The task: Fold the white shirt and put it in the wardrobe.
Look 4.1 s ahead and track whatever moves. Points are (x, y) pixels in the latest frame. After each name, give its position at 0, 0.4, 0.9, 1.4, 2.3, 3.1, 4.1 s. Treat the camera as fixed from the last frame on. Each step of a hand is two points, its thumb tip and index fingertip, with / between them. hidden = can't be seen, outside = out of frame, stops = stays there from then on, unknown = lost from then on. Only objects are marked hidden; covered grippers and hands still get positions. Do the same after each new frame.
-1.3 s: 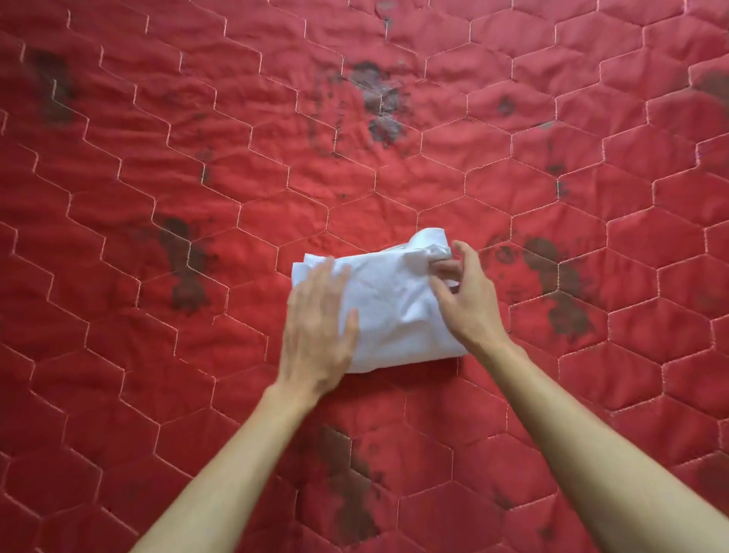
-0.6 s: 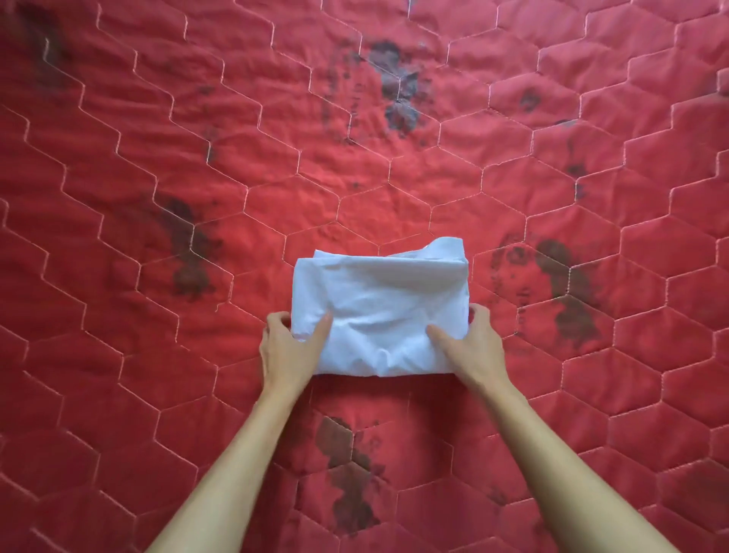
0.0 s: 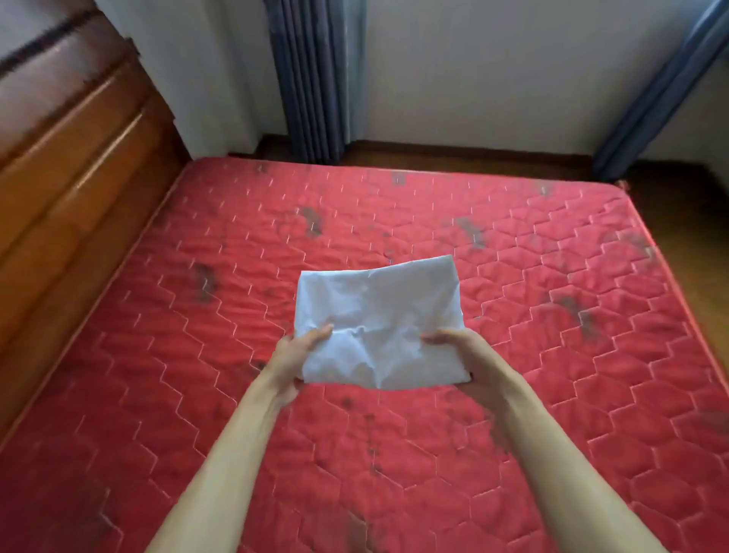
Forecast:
folded white shirt: (380, 326) (485, 135) hidden hidden hidden hidden hidden
left hand: (336, 332)/(336, 334) (344, 157)/(335, 160) unknown
right hand: (425, 344)/(412, 330) (710, 182)/(607, 149) unknown

